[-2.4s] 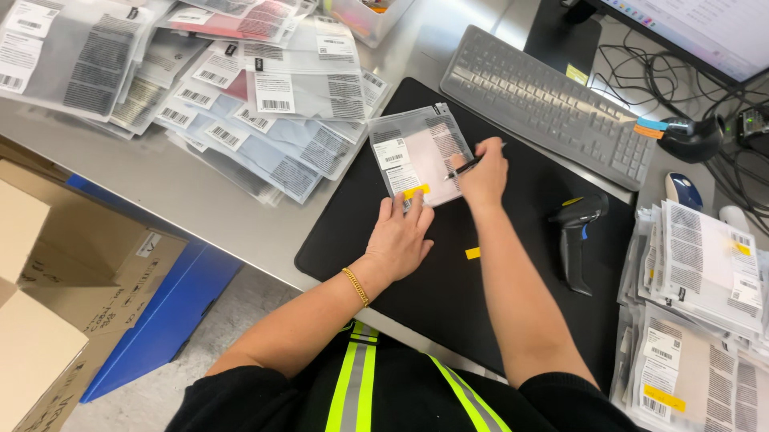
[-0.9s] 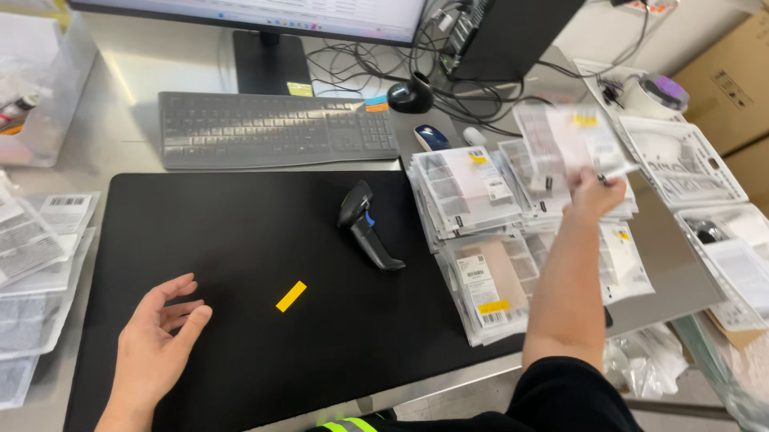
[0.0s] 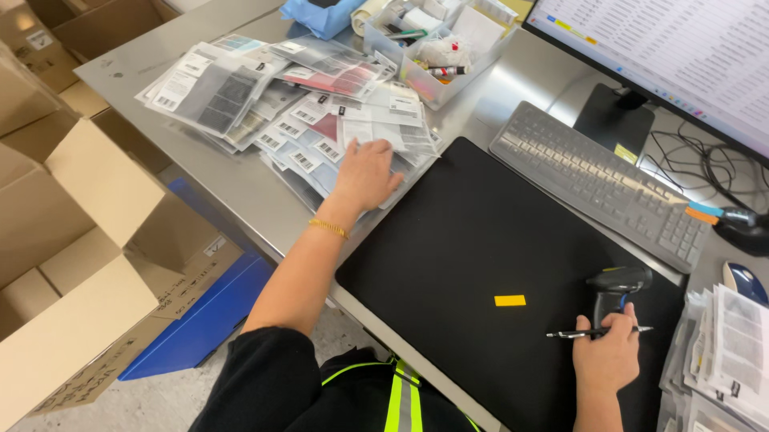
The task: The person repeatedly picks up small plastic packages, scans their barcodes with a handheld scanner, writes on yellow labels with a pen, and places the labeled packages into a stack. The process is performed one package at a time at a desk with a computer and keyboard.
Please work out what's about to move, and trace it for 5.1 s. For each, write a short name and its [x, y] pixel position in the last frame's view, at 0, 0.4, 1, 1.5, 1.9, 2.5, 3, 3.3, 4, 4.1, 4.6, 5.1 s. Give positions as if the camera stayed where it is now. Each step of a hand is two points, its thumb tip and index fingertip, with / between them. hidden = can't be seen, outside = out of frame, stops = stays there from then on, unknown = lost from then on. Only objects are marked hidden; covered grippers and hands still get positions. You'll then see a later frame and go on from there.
black barcode scanner: [615, 294] [617, 295] [489, 264] [618, 305] [611, 313] stops
black pen: [597, 331] [608, 328] [527, 286] [603, 334] [556, 333] [548, 322] stops
grey plastic package: [384, 130] [478, 206] stops
left hand: [403, 179]/[389, 154] [499, 288]/[490, 247] [477, 342]/[494, 312] [468, 338]/[496, 309] [468, 334]/[495, 306] unknown
right hand: [579, 321]/[608, 323] [586, 318]/[620, 318] [502, 272]/[510, 275] [586, 321]/[621, 330] [525, 296]/[506, 298] [510, 299]/[515, 307] [512, 298]/[516, 306] [513, 299]/[517, 307] [527, 293]/[527, 294] [528, 293]/[528, 290] [518, 300]/[523, 306] [512, 300]/[516, 307]

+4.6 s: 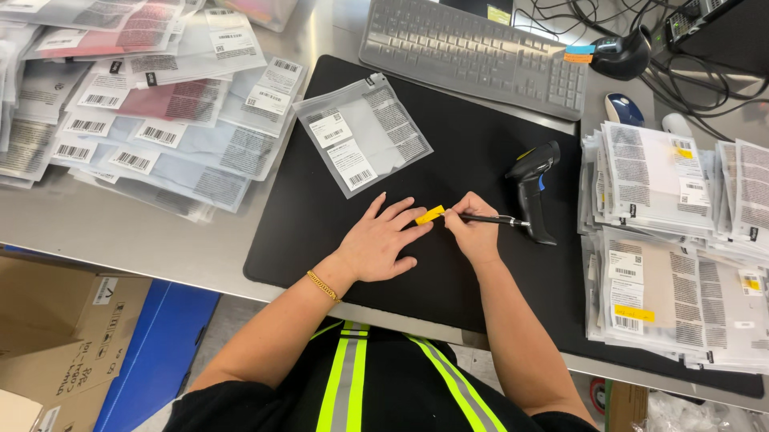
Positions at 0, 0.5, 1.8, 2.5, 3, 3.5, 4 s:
black pen: [487, 218] [482, 222] [483, 236] [469, 232] [392, 156] [418, 122] [442, 128]
yellow sticky label: [429, 215] [428, 216] [428, 216] [424, 218] [353, 162] stops
left hand: [412, 265]/[428, 226] [410, 265]/[428, 227] [410, 265]/[426, 228] [409, 267]/[423, 228] [383, 212]/[366, 176] [392, 211]/[375, 168] [386, 215]/[375, 164]
right hand: [447, 212]/[453, 216] [442, 215]/[447, 220] [459, 205]/[448, 201] [436, 210]/[442, 211] [373, 150]/[382, 143] [400, 126]/[422, 111] [409, 125]/[427, 115]

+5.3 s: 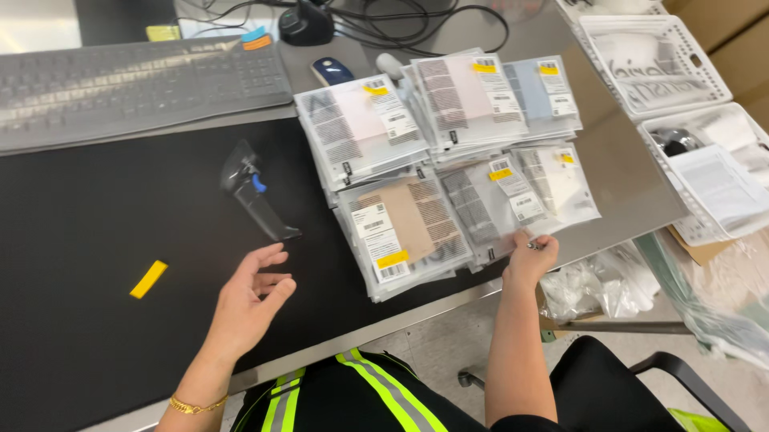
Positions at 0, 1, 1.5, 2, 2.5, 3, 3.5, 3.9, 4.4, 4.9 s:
black barcode scanner: [252, 194] [254, 183] [213, 191] [45, 345] [218, 199] [199, 205] stops
black pen: [533, 244] [220, 241] [180, 232] [0, 383] [194, 243] [112, 273] [100, 250] stops
grey plastic package: [495, 202] hidden hidden [483, 188] stops
grey plastic package: hidden outside [44, 253] [57, 255] outside outside stops
yellow sticky label: [500, 174] hidden hidden [462, 175] stops
left hand: [289, 283]/[278, 248] outside outside outside [99, 341]/[93, 325] [94, 334]/[88, 316] [115, 337]/[112, 312] [129, 334]/[128, 313] stops
right hand: [514, 230]/[532, 237] [264, 221]/[271, 204] [241, 210]/[250, 197] [117, 325]/[136, 306] [243, 218]/[258, 204] [191, 219]/[159, 209] [323, 98]/[323, 49] [340, 97]/[340, 61] [339, 97]/[347, 75] [338, 98]/[344, 75]

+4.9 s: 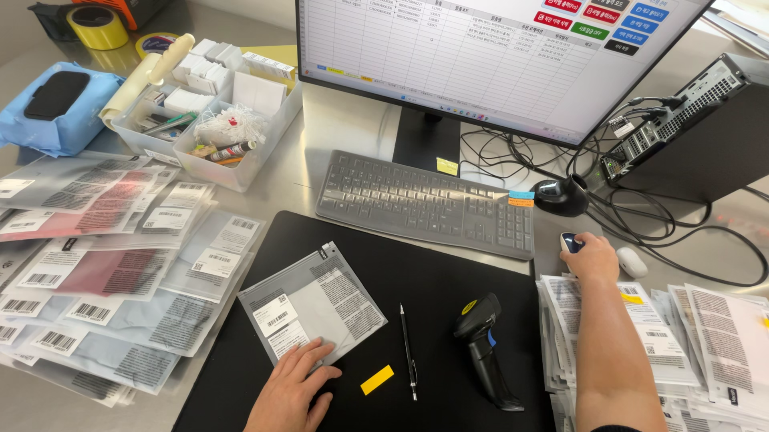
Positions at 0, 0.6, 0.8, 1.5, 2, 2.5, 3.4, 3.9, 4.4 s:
black pen: [408, 352] [408, 352] [408, 352] [408, 352] [415, 354] [417, 373] [421, 373] [426, 380] [420, 371]
right hand: [563, 256]/[577, 238] [563, 256]/[579, 239] [563, 256]/[580, 238] [422, 314]/[403, 306] [419, 323]/[419, 324] [400, 349]/[406, 356] [401, 352]/[406, 357] [413, 339]/[413, 341] [390, 355]/[394, 354]

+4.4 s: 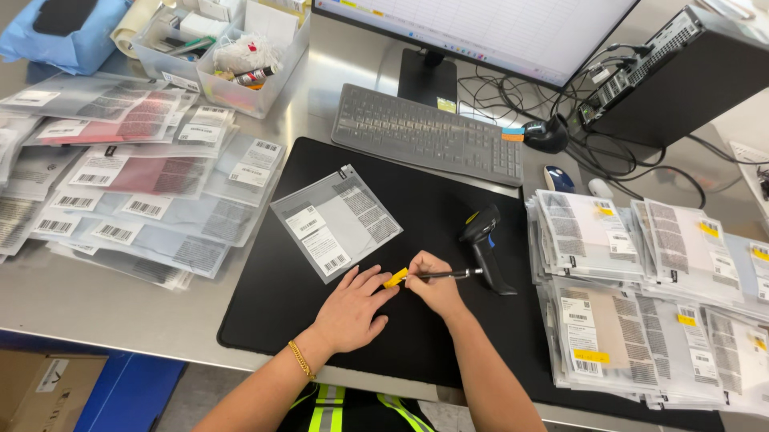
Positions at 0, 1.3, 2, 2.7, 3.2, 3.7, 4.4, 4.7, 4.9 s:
black pen: [445, 275] [444, 276] [435, 296] [379, 251] hidden hidden [521, 314] [722, 360] [751, 385]
grey plastic package: [336, 222] [336, 222] [336, 222] [336, 222] [336, 222] [336, 222] [465, 227] [530, 352] [598, 377]
yellow sticky label: [395, 278] [394, 277] [393, 277] [347, 250] hidden hidden [415, 254] [512, 331] [594, 363]
right hand: [407, 277]/[410, 276] [411, 273]/[419, 277] [424, 268]/[415, 265] [369, 240]/[378, 235] [342, 234]/[345, 223] [347, 205]/[357, 191] [490, 262]/[522, 275] [611, 332]/[640, 326] [621, 357]/[660, 352]

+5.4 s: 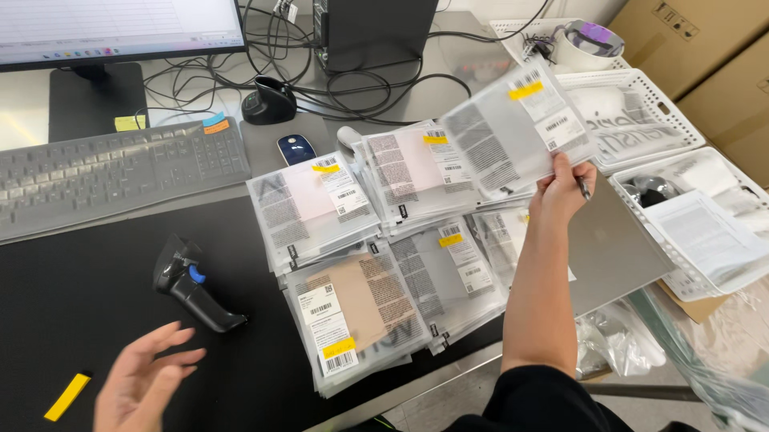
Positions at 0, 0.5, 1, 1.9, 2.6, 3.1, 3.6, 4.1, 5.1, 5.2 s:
black barcode scanner: [192, 286] [192, 286] [192, 286] [190, 261] outside outside [200, 264] [225, 252] [218, 259] [216, 257]
black pen: [582, 186] [536, 184] [450, 209] [237, 273] [117, 358] [121, 357] [254, 265] [272, 260] [269, 271] [267, 270]
grey plastic package: [519, 130] [501, 162] hidden hidden hidden hidden hidden hidden hidden hidden
light blue plastic package: outside outside outside outside outside outside outside outside outside [17, 296]
yellow sticky label: [525, 90] [505, 137] hidden hidden hidden hidden hidden hidden hidden hidden
left hand: [173, 366]/[171, 330] [133, 379]/[126, 354] [154, 365]/[116, 338] outside outside [29, 407]/[12, 375] outside outside [57, 293]/[57, 281] outside
right hand: [551, 161]/[569, 174] [528, 176]/[545, 184] [367, 152]/[394, 150] [230, 271]/[235, 260] [83, 367]/[100, 353] [87, 373]/[103, 356] [241, 273]/[256, 261] [265, 264]/[275, 257] [258, 270]/[269, 262] [259, 271]/[269, 263]

